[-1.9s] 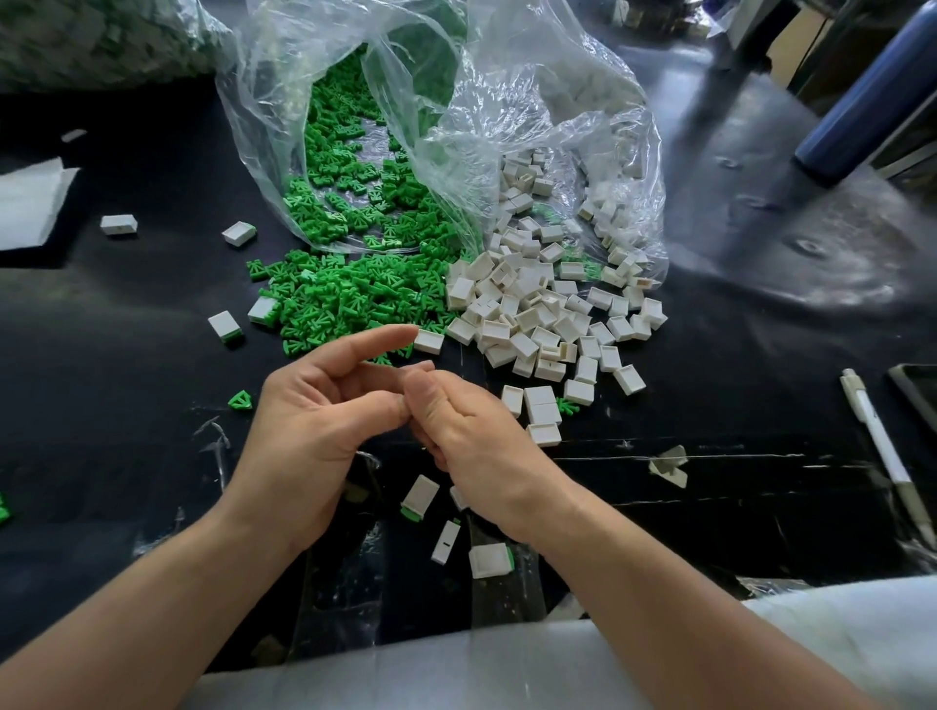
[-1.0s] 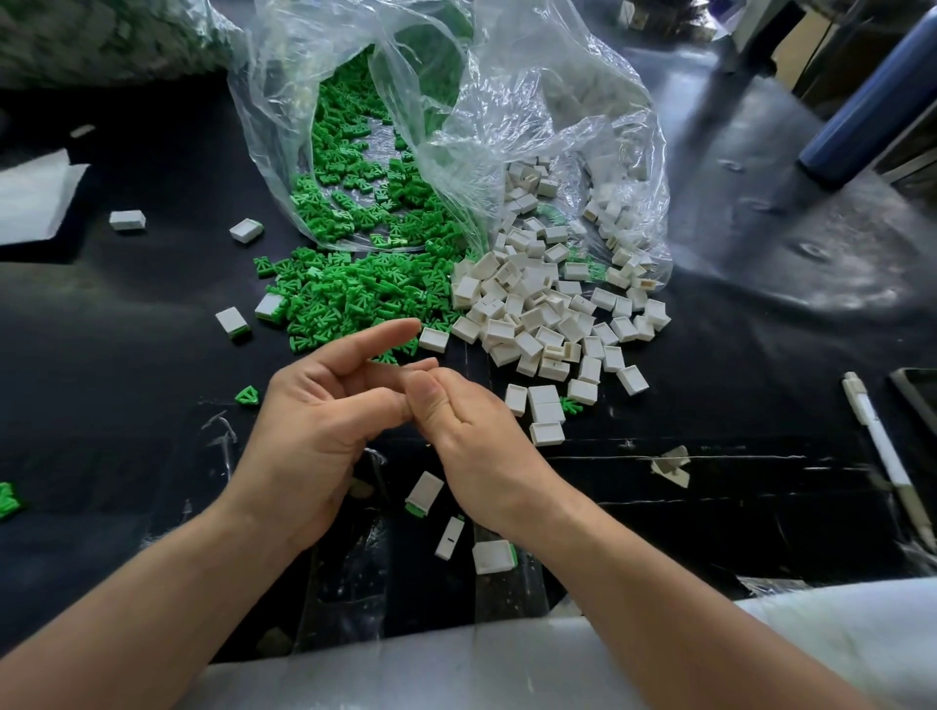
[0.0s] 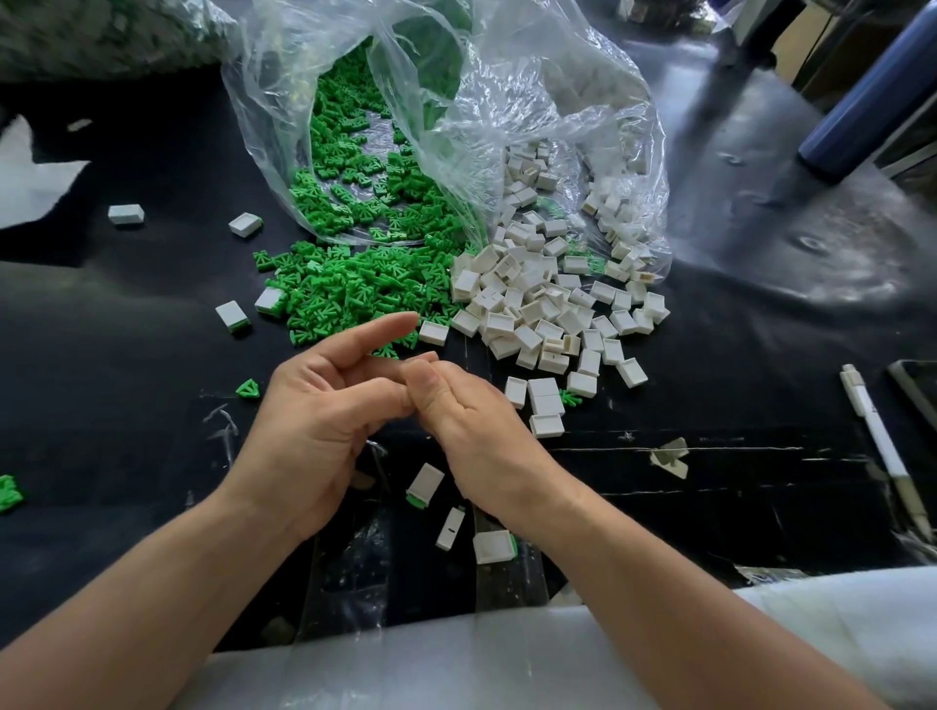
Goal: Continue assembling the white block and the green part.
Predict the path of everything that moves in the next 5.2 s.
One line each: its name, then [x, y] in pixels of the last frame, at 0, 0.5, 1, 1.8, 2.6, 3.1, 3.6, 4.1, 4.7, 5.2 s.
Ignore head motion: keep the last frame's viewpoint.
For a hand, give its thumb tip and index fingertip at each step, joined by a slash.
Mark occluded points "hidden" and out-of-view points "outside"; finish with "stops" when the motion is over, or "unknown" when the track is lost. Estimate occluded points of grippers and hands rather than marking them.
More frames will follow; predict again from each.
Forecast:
white block with green insert: hidden [412, 384] hidden hidden [431, 378] [436, 392] [435, 403] [431, 381] [425, 389] [422, 401]
left hand: [423, 402]/[427, 319] [411, 391]/[409, 308] [421, 400]/[421, 327] [417, 405]/[421, 326] [420, 385]/[421, 311] [431, 392]/[419, 313] [435, 398]/[423, 312] [424, 382]/[405, 301] [431, 385]/[422, 303] [425, 394]/[426, 317]
right hand: [403, 355]/[374, 387] [406, 344]/[389, 419] [403, 357]/[382, 394] [401, 355]/[369, 379] [430, 335]/[400, 398] [418, 342]/[417, 417] [408, 353]/[413, 431] [440, 325]/[415, 423] [424, 373]/[428, 380] [423, 383]/[427, 393]

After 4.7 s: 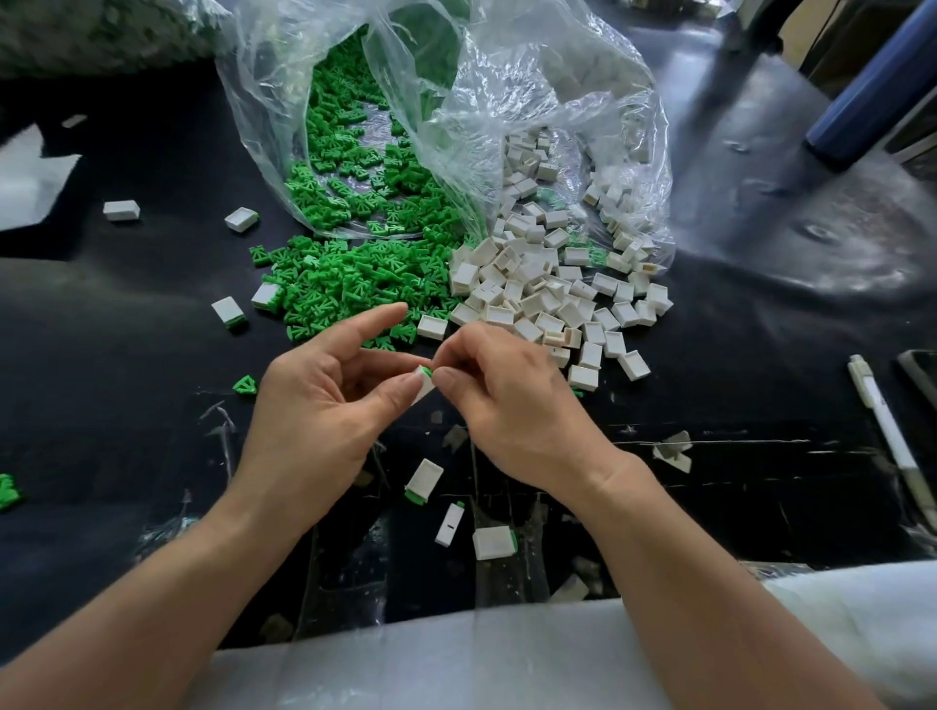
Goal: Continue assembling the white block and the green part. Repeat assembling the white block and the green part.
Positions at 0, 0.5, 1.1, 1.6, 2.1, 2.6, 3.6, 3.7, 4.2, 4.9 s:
white block with green insert: [422, 384] [420, 396] [423, 393] [419, 395] [416, 383] [232, 291] [210, 289] stops
white block: [432, 326] [432, 326] [432, 326] [432, 326] [432, 326] [432, 326] [447, 351] [444, 355] [415, 363] [420, 363]
green plastic part: hidden [382, 350] [382, 350] [382, 350] [382, 350] [382, 350] [383, 356] [385, 353] [409, 354] [446, 356]
left hand: [429, 380]/[418, 296] [424, 389]/[422, 310] [421, 388]/[411, 300] [423, 388]/[427, 310] [411, 379]/[413, 308] [245, 317]/[208, 272] [383, 368]/[399, 340] [377, 360]/[400, 331] [415, 369]/[424, 354] [423, 373]/[419, 357]
right hand: [422, 368]/[426, 374] [421, 378]/[425, 388] [435, 352]/[440, 370] [421, 385]/[433, 396] [429, 358]/[431, 379] [456, 336]/[459, 357] [437, 348]/[432, 315] [437, 355]/[432, 319] [422, 381]/[420, 325] [444, 362]/[435, 350]

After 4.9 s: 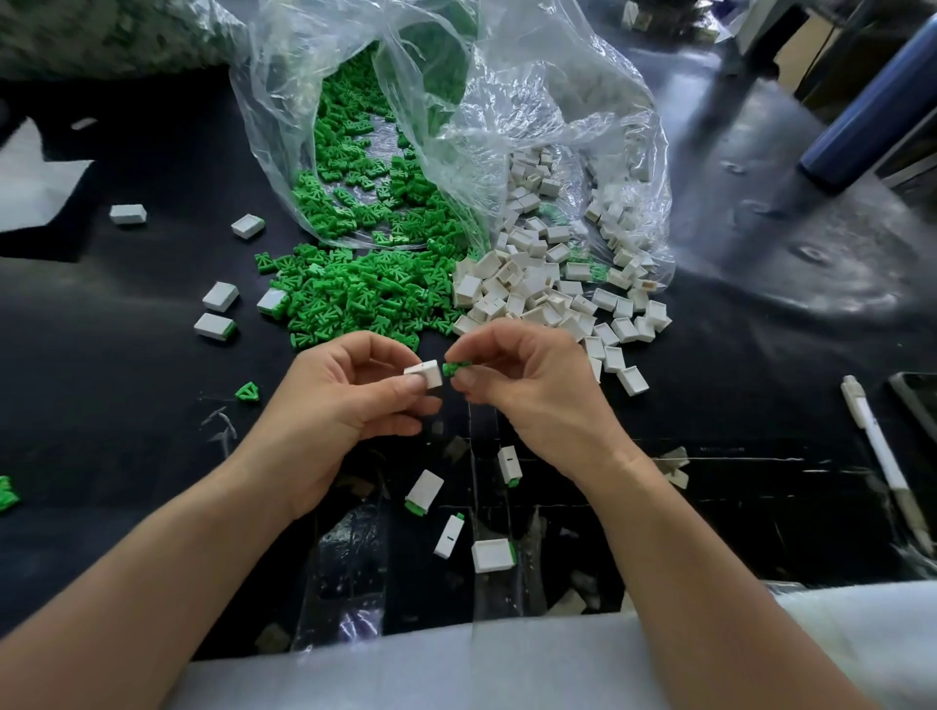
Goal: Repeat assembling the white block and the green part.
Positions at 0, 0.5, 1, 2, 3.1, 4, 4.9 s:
white block: [425, 375] [430, 370] [418, 370] [426, 382] [422, 411] [437, 382] hidden
left hand: [427, 384]/[423, 368] [431, 384]/[433, 372] [422, 374]/[439, 356] [444, 387]/[446, 374] [441, 421]/[454, 352] [449, 391]/[448, 329] [451, 392]/[459, 305]
right hand: [447, 373]/[439, 362] [455, 347]/[457, 340] [450, 349]/[461, 347] [442, 375]/[438, 364] [438, 407]/[452, 424] [450, 345]/[414, 419] [442, 352]/[384, 372]

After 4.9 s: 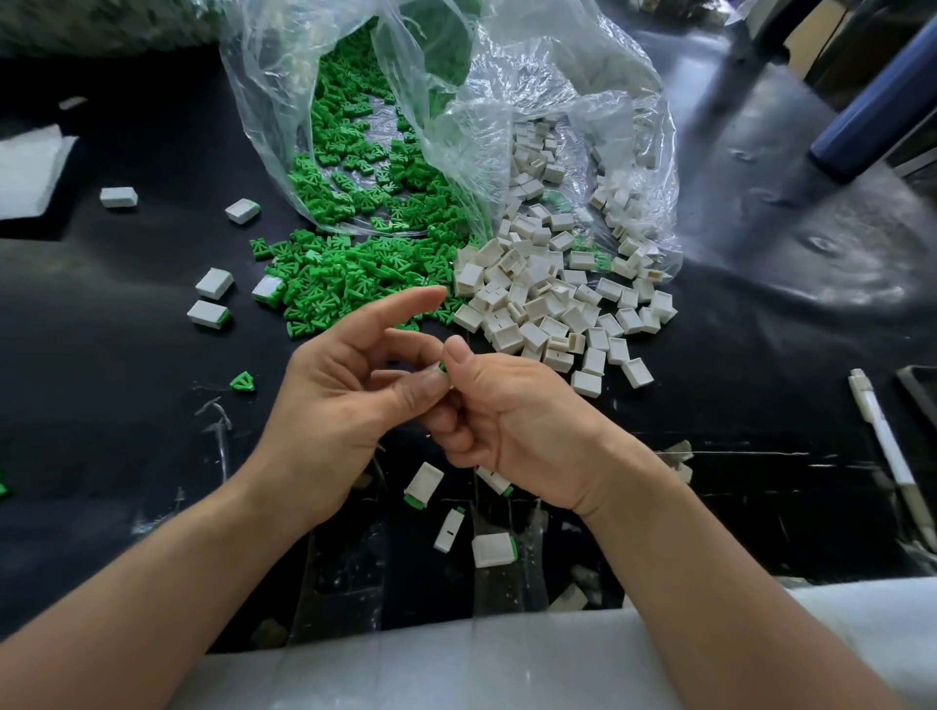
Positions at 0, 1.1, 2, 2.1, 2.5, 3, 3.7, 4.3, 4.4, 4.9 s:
white block: hidden hidden hidden hidden hidden [442, 387] [459, 467] stops
green plastic part: [442, 366] hidden hidden hidden hidden [445, 365] [459, 461] stops
white block: hidden hidden hidden hidden [508, 340] [508, 340] [507, 338] [416, 371] [411, 363] [403, 356]
left hand: [452, 384]/[461, 293] [459, 409]/[447, 317] [435, 400]/[439, 320] [433, 399]/[437, 319] [441, 412]/[435, 321] [438, 377]/[433, 303] [463, 403]/[469, 369] [428, 377]/[430, 328] [422, 367]/[420, 314] [412, 361]/[403, 305]
right hand: [443, 342]/[382, 362] [421, 356]/[418, 404] [422, 361]/[406, 378] [421, 363]/[404, 379] [417, 364]/[401, 376] [450, 321]/[423, 423] [508, 337]/[508, 309] [458, 339]/[438, 317] [452, 336]/[428, 298] [438, 370]/[429, 323]

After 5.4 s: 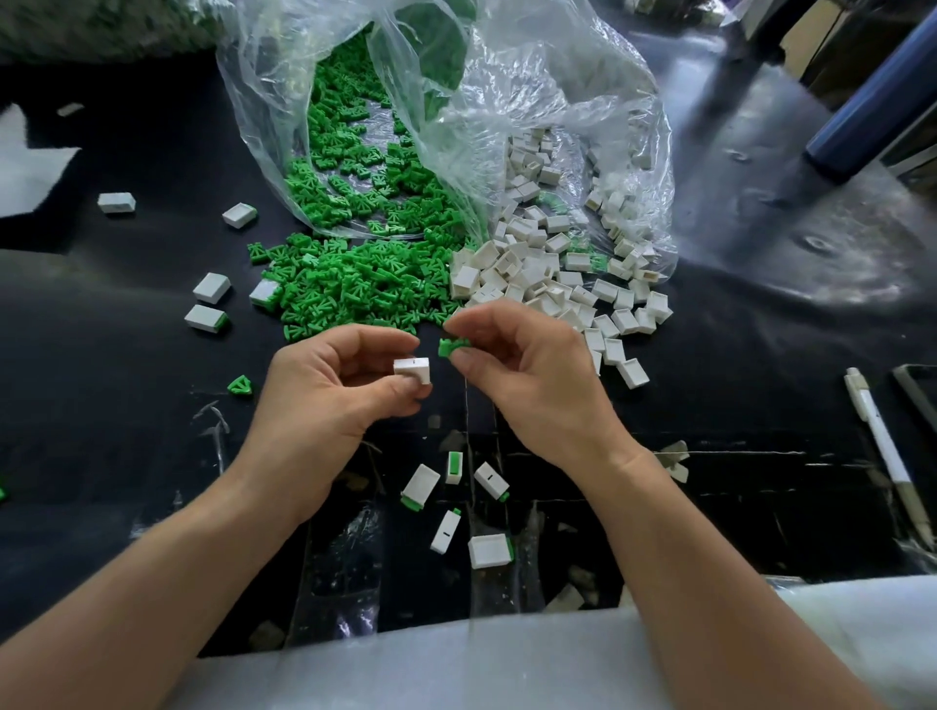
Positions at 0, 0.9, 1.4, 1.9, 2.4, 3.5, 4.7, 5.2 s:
white block: [411, 370] [405, 373] [420, 375] [419, 378] [420, 394] [436, 367] hidden hidden
green plastic part: [451, 347] [433, 375] [439, 368] [435, 378] hidden [444, 361] hidden hidden
left hand: [431, 382]/[423, 342] [430, 385]/[439, 351] [437, 386]/[439, 342] [440, 390]/[435, 333] [446, 409]/[437, 322] [459, 389]/[432, 295] [431, 388]/[428, 321] [427, 391]/[428, 325]
right hand: [445, 353]/[434, 331] [436, 370]/[421, 357] [441, 368]/[429, 353] [436, 369]/[438, 392] [428, 389]/[447, 410] [440, 327]/[412, 394] [413, 351]/[393, 376] [415, 351]/[390, 364]

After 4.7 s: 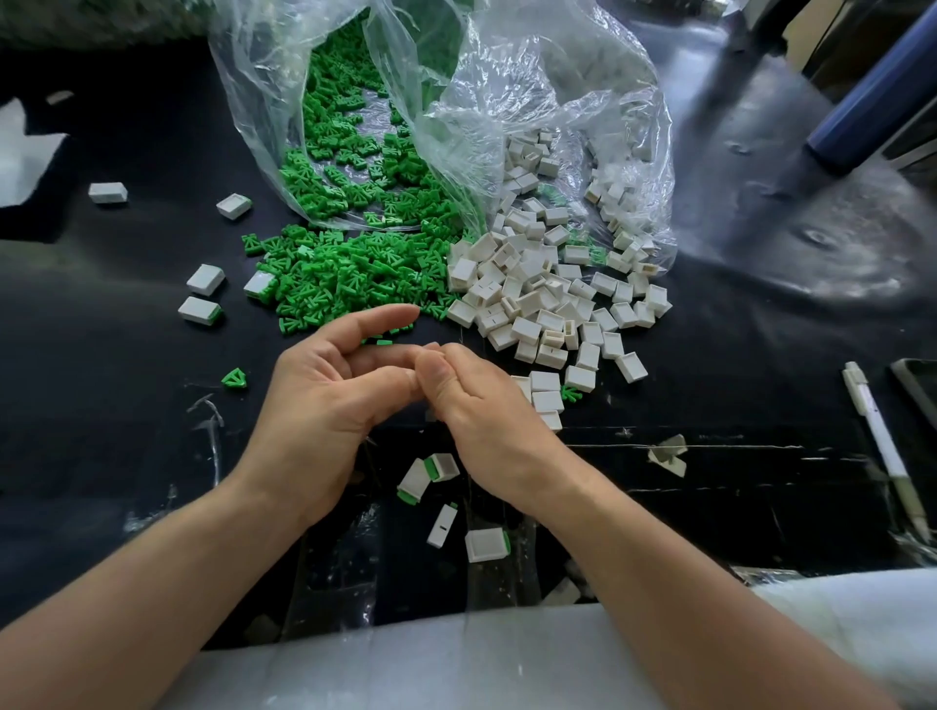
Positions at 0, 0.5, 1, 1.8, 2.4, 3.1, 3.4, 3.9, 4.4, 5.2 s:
white block: hidden hidden [428, 375] [481, 445] stops
green plastic part: hidden hidden [433, 356] [501, 440] [501, 440] [501, 440] [501, 440] [501, 440] [501, 440] hidden
white block: hidden hidden [525, 329] [527, 330] [426, 369] [350, 322] [366, 332] [372, 339] [389, 347] [408, 357]
green plastic part: [384, 343] [384, 343] hidden hidden hidden hidden [416, 373] [423, 364] [462, 334] [429, 358]
left hand: [427, 381]/[424, 313] [423, 384]/[425, 318] [422, 362]/[419, 292] [441, 383]/[447, 337] [430, 362]/[419, 322] [353, 316]/[349, 296] [376, 339]/[370, 305] [385, 344]/[387, 320] [409, 357]/[402, 319] [424, 370]/[419, 331]
right hand: [409, 344]/[390, 369] [411, 344]/[386, 357] [443, 309]/[431, 402] [518, 326]/[526, 306] [423, 377]/[425, 343] [386, 380]/[349, 343] [420, 379]/[397, 357] [421, 365]/[426, 355] [452, 337]/[447, 320] [429, 357]/[427, 345]

